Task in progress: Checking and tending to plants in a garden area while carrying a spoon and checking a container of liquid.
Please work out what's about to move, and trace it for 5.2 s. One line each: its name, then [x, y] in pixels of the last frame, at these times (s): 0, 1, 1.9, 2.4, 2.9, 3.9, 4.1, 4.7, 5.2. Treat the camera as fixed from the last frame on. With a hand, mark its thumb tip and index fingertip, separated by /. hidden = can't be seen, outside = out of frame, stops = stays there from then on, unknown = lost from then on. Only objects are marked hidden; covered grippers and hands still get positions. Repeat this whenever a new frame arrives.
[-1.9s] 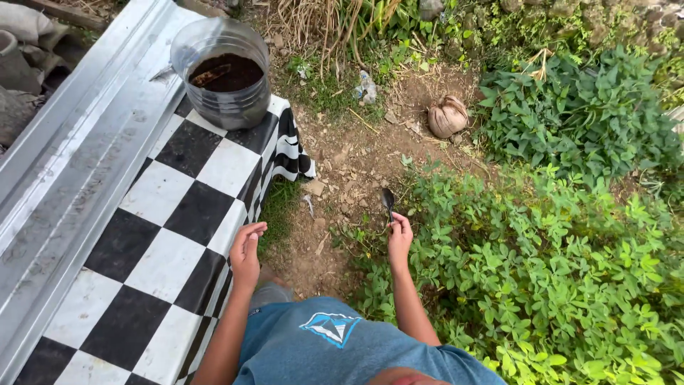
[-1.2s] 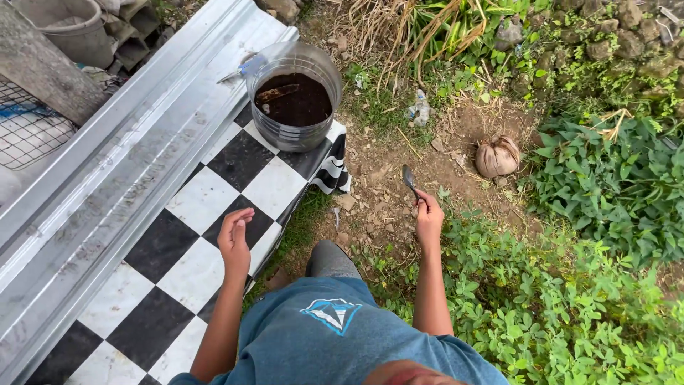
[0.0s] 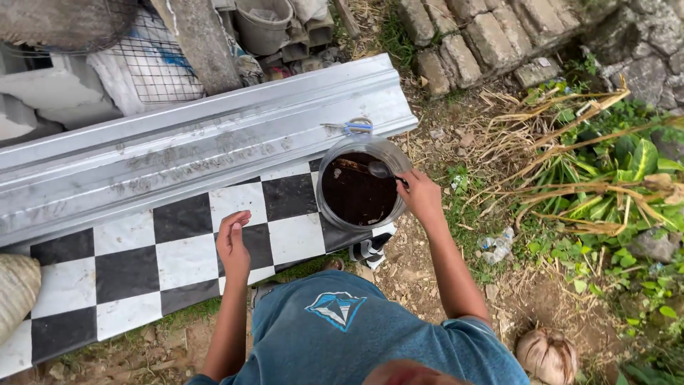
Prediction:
black plastic spoon: [388, 174] [343, 206] [425, 195] [409, 171] [304, 140] [44, 344] [12, 365] outside outside
left hand: [235, 221]/[244, 213] [234, 231]/[243, 219] [288, 195]/[298, 189] [268, 215]/[276, 206] [185, 304]/[188, 289] outside outside outside outside
right hand: [397, 182]/[399, 175] [351, 207]/[349, 203] [432, 202]/[431, 194] [418, 180]/[416, 165] [317, 146]/[311, 136] [57, 334]/[46, 334] [29, 354]/[18, 357] outside outside

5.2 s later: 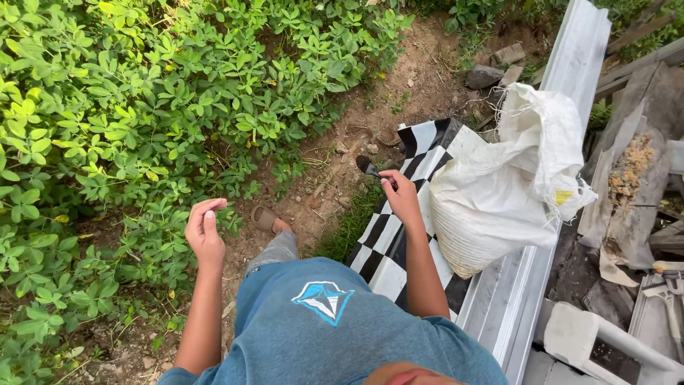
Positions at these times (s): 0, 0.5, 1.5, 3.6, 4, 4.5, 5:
black plastic spoon: [374, 172] [363, 112] [298, 95] hidden [288, 81] [379, 128] [421, 175]
left hand: [211, 209]/[219, 200] [204, 123]/[214, 118] [223, 143]/[228, 145] [238, 151]/[242, 152] [251, 132]/[255, 133] [287, 113]/[291, 112] [338, 156]/[345, 154]
right hand: [383, 179]/[381, 172] [371, 119]/[370, 113] [305, 97]/[302, 93] unknown

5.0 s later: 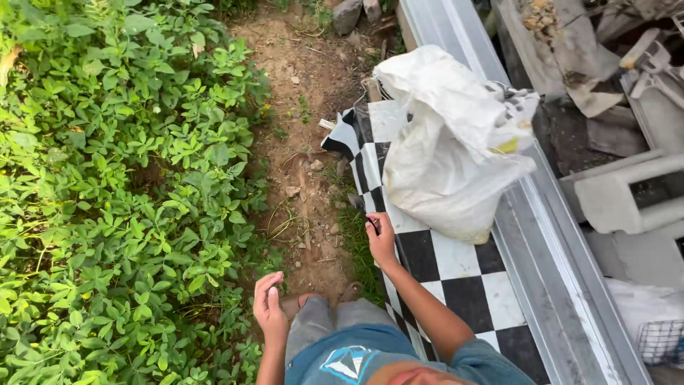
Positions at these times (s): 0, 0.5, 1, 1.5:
black plastic spoon: [363, 212] [446, 223] [459, 238] [463, 307]
left hand: [274, 289]/[278, 278] [303, 283]/[290, 254] [309, 265]/[308, 236] [331, 235]/[344, 214]
right hand: [368, 223]/[369, 217] [444, 242]/[447, 235] [452, 259]/[457, 254] [453, 324]/[462, 318]

